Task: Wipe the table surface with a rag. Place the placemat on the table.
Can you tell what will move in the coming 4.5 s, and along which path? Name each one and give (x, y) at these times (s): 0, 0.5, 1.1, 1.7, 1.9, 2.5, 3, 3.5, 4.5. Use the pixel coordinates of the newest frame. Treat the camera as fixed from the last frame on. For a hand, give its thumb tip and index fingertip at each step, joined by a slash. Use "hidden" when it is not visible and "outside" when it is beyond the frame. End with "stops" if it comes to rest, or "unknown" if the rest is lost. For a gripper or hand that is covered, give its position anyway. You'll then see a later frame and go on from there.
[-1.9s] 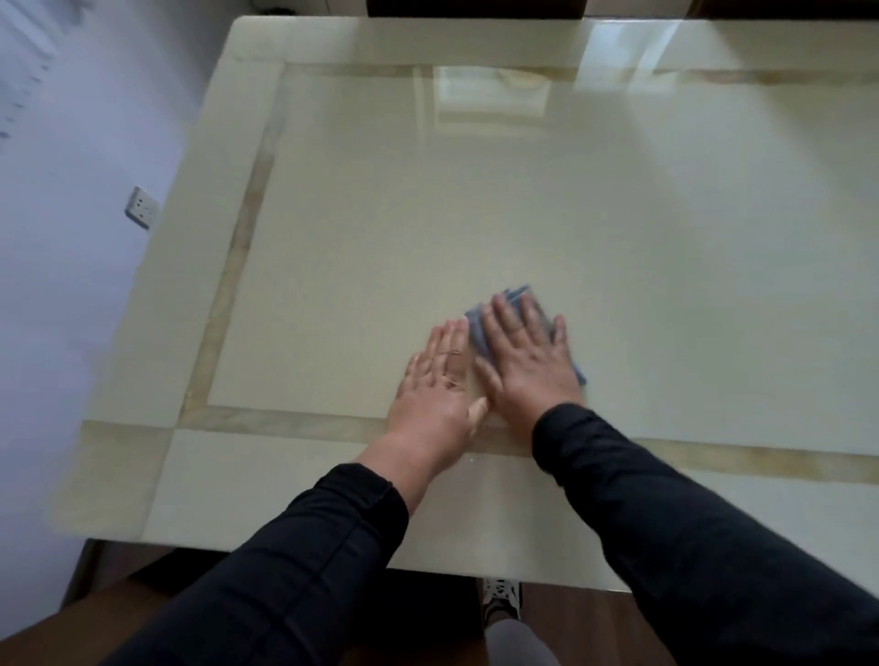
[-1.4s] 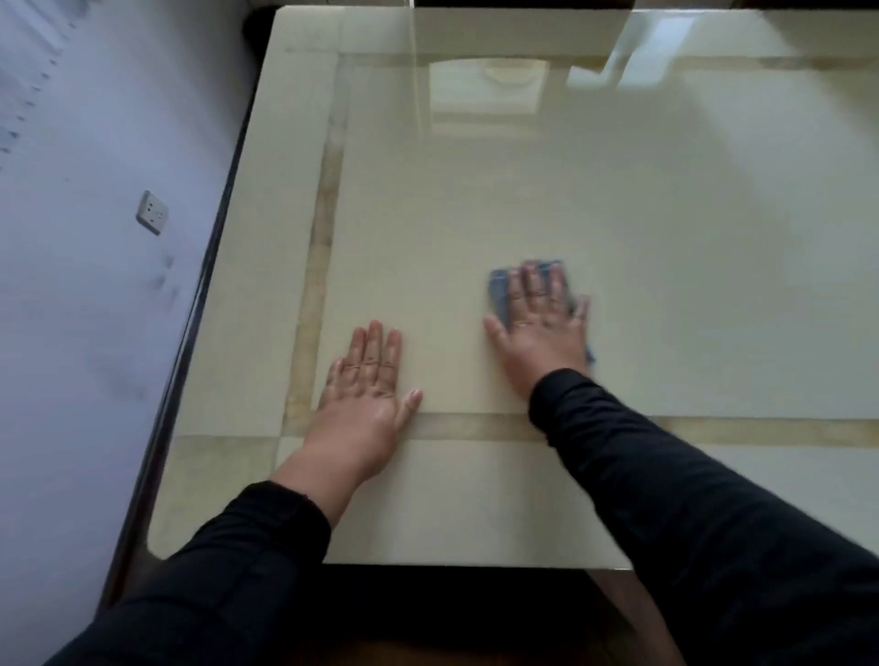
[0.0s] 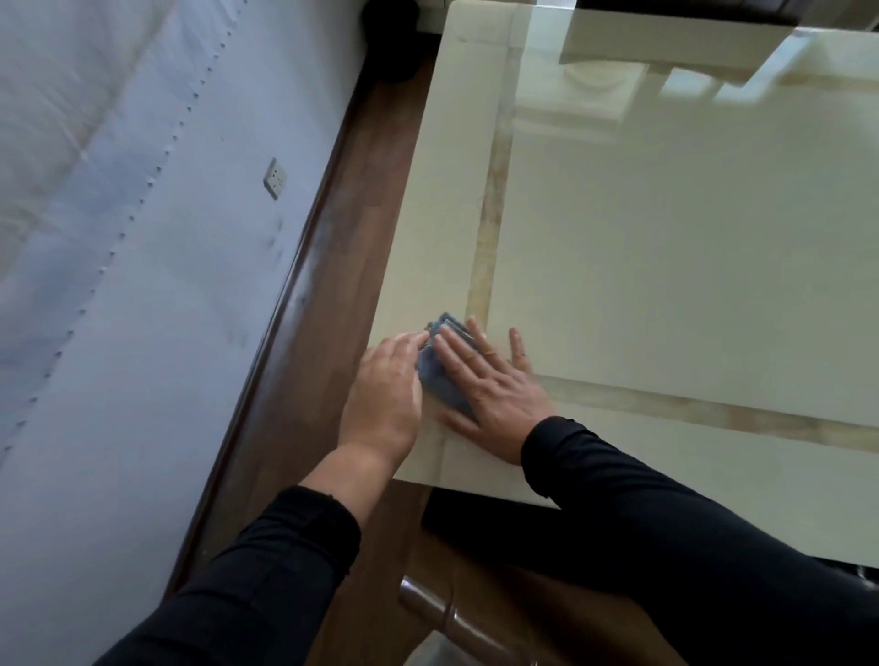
blue-gray rag: (453, 364) (445, 371) (411, 413) (416, 436) (414, 434) (428, 431) (428, 431) hidden hidden
left hand: (409, 371)/(422, 333) (447, 408)/(444, 350) (401, 434)/(396, 412) (400, 446)/(393, 390) (406, 432)/(395, 378) (833, 450)/(807, 450) outside unknown
right hand: (443, 405)/(445, 335) (450, 415)/(461, 358) (430, 451)/(410, 399) (445, 476)/(413, 426) (444, 474)/(422, 415) outside unknown

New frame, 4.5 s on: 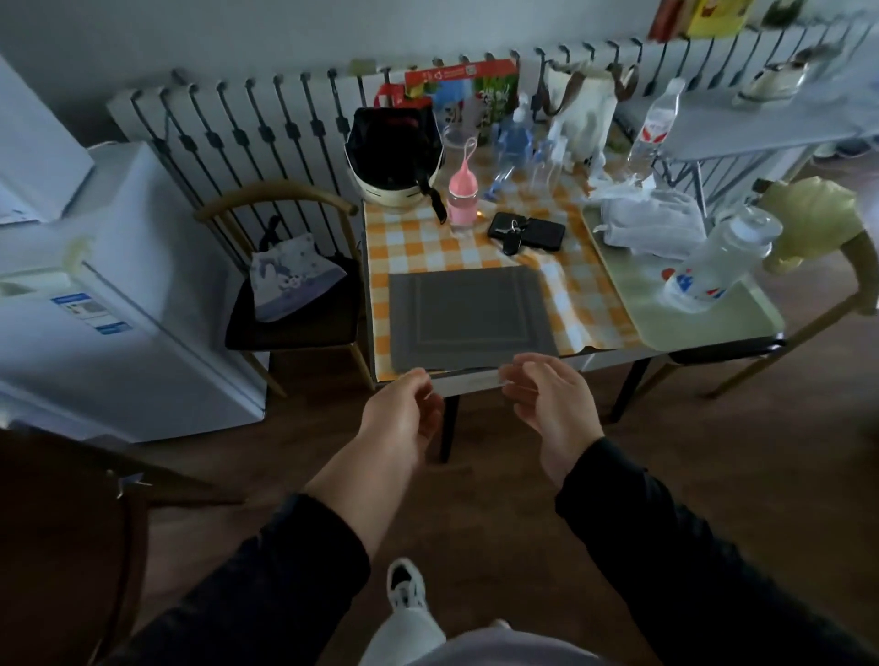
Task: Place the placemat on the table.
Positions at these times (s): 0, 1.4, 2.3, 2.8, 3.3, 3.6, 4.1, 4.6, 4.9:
gray woven placemat: (470, 319) (470, 319) (456, 291) (340, 315) (115, 521) outside outside outside outside
left hand: (428, 375)/(434, 379) (404, 337)/(379, 345) (407, 299)/(409, 308) (272, 353)/(278, 356) outside outside outside outside outside
right hand: (531, 364)/(512, 361) (486, 303)/(486, 310) (485, 280)/(485, 282) (381, 282)/(394, 246) (162, 433)/(182, 413) outside outside outside outside

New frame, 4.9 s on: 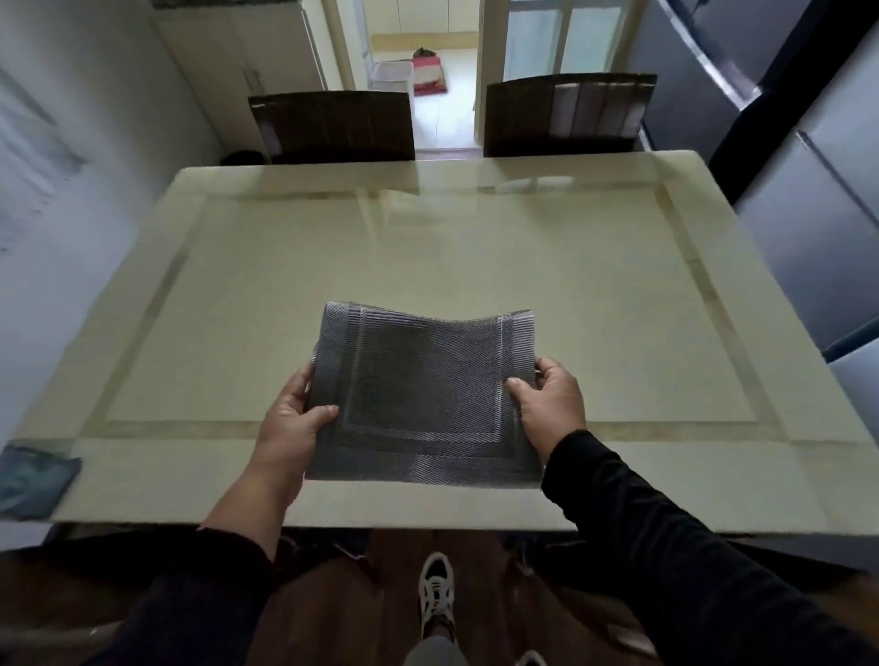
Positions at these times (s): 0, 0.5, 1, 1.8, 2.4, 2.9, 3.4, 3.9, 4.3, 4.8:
gray woven placemat: (423, 397) (408, 362) (405, 361) (444, 364) (542, 354) (618, 367) (629, 371) (628, 370) (630, 369) (638, 367)
left hand: (334, 414)/(328, 359) (340, 370)/(318, 356) (346, 361)/(316, 356) (371, 382)/(329, 395) (468, 355)/(467, 358) (548, 376)/(548, 379) (557, 380)/(550, 383) (559, 376)/(551, 383) (556, 370)/(549, 376) (512, 358)/(508, 360)
right hand: (511, 382)/(507, 364) (471, 358)/(495, 338) (481, 361)/(489, 363) (515, 371)/(506, 366) (626, 360)/(616, 355) (720, 379)/(722, 374) (733, 381)/(740, 380) (730, 382)/(743, 383) (733, 382)/(746, 388) (672, 359)/(686, 354)

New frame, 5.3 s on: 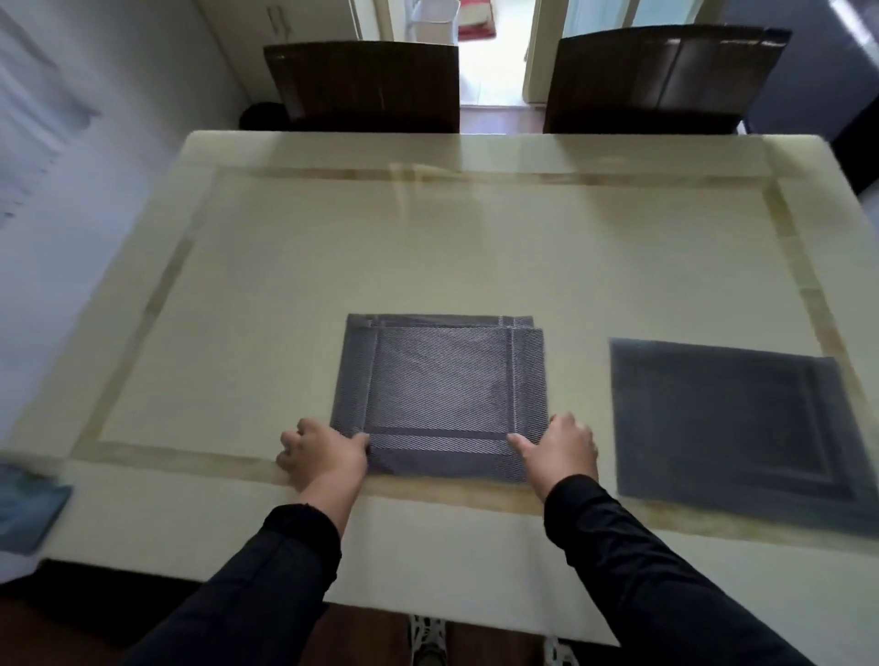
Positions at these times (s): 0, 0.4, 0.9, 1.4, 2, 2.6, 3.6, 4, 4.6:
gray woven placemat: (442, 400) (442, 401) (439, 392) (429, 389) (237, 362) (214, 377) (215, 385) stops
left hand: (364, 435)/(309, 431) (367, 432)/(321, 424) (343, 414)/(329, 415) (320, 389)/(317, 403) (135, 378)/(136, 391) (116, 393)/(113, 409) (115, 397)/(108, 412) (217, 391)/(219, 391) (361, 412)/(327, 387)
right hand: (510, 432)/(552, 428) (519, 434)/(555, 437) (530, 415)/(536, 431) (538, 399)/(551, 421) (329, 383)/(336, 402) (303, 394)/(312, 406) (296, 409)/(315, 414) (373, 406)/(393, 405) (486, 413)/(502, 400)

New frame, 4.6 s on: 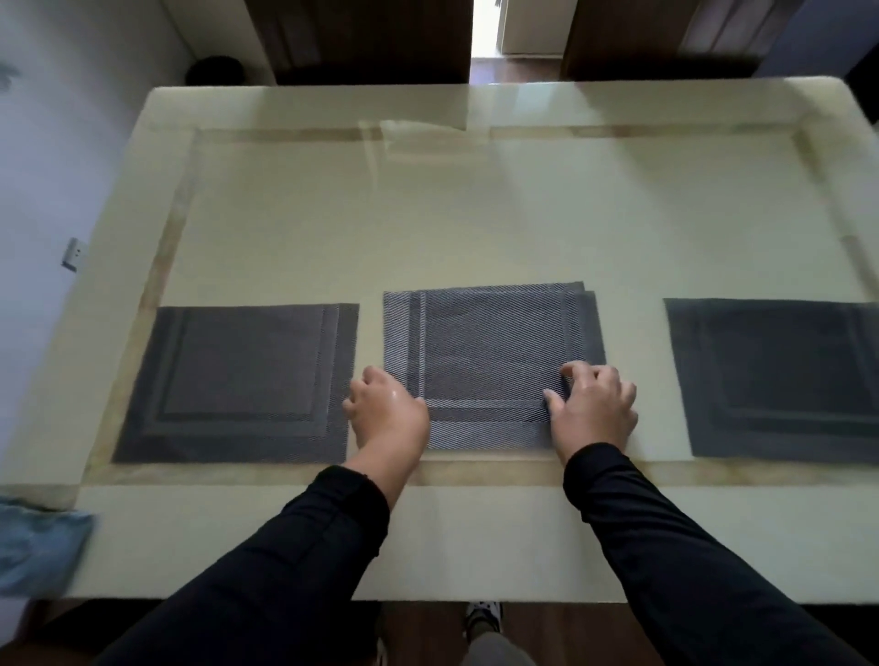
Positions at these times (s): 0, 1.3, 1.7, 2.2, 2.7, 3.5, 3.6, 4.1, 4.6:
gray woven placemat: (494, 369) (176, 434) outside outside outside (80, 163) (89, 142) (214, 82) (272, 70)
left hand: (415, 399)/(372, 375) (17, 478)/(32, 465) outside outside outside (33, 110)/(41, 112) (44, 80)/(54, 85) (188, 22)/(197, 27) outside/(275, 1)
right hand: (548, 388)/(563, 373) (327, 417)/(323, 419) (81, 478)/(99, 459) outside outside/(25, 349) (106, 216)/(134, 214) (111, 198)/(136, 199) (227, 139)/(243, 148) (256, 138)/(275, 151)

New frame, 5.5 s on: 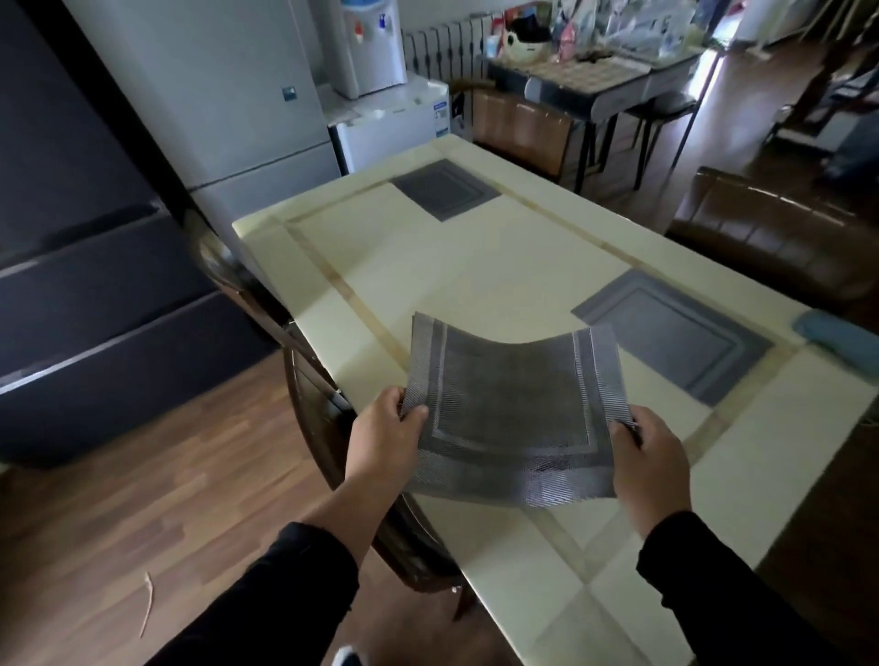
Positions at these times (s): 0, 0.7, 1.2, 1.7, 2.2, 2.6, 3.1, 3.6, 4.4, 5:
gray woven placemat: (515, 416) (430, 344) (418, 294) (419, 284) (430, 284) (490, 333) (552, 415) stops
gray woven placemat: hidden hidden hidden (381, 316) (417, 294) stops
left hand: (419, 399)/(416, 401) (367, 307)/(365, 304) (378, 265)/(376, 263) (381, 256)/(375, 264) (383, 253)/(373, 255) (442, 286)/(429, 294) (497, 360)/(485, 365) (490, 372)/(476, 377) (479, 362)/(472, 362) (375, 284)/(363, 268)
right hand: (620, 425)/(610, 419) (504, 374)/(506, 372) (465, 323)/(468, 328) (455, 321)/(451, 326) (473, 328)/(465, 339) (545, 395)/(538, 412) (611, 506)/(606, 524) (613, 506)/(610, 523) (597, 470)/(615, 484) (448, 331)/(465, 343)

